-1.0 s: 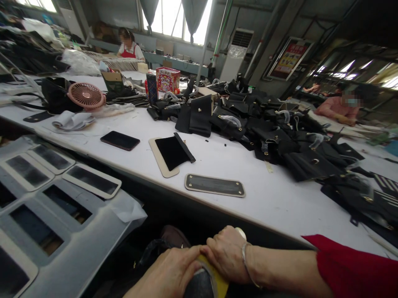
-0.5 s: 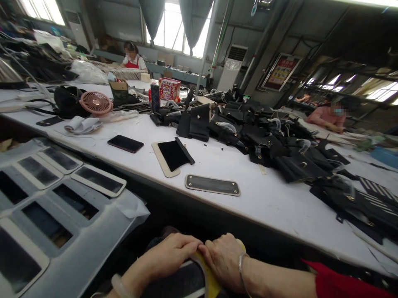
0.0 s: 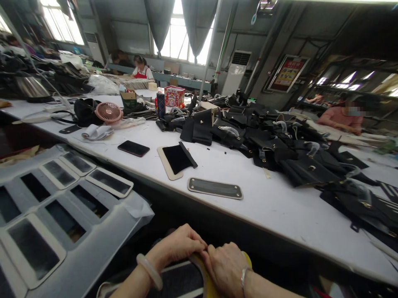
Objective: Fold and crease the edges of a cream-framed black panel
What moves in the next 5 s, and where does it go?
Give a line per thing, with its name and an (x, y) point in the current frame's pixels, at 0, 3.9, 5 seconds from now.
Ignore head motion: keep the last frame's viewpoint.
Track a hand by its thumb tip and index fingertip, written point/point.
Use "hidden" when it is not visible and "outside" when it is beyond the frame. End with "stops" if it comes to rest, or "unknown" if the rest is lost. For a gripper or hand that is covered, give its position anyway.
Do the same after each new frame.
cream-framed black panel on bag body: (168, 284) (145, 292) hidden
left hand: (201, 251)/(197, 260) (201, 268)/(203, 237) unknown

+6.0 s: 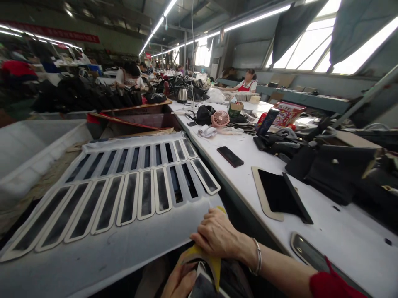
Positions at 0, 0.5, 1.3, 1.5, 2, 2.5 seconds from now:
cream-framed black panel on bag body: (213, 294) (204, 283) (204, 284) (203, 287) (204, 296) outside
yellow forked creasing tool: (211, 258) (207, 255) (207, 258) (208, 262) (208, 271) (214, 283)
right hand: (193, 237)/(207, 242) (184, 249)/(198, 241) (185, 249)/(198, 247) (184, 248)/(199, 247) (187, 248)/(201, 252) (197, 249)/(210, 265)

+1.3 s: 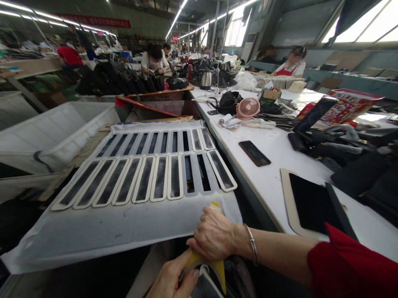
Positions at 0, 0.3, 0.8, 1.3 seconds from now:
cream-framed black panel on bag body: (206, 287) (206, 291) outside outside
yellow forked creasing tool: (213, 260) (213, 264) (213, 273) (218, 289)
left hand: (198, 273)/(207, 259) (198, 271)/(207, 260) (199, 273)/(206, 267) (194, 257)/(211, 269)
right hand: (190, 243)/(205, 244) (190, 242)/(206, 245) (193, 243)/(207, 250) (204, 248)/(216, 267)

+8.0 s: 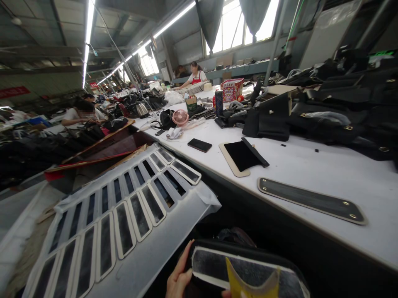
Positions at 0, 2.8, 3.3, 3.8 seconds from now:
cream-framed black panel on bag body: (243, 272) (251, 265) (232, 263) (233, 265)

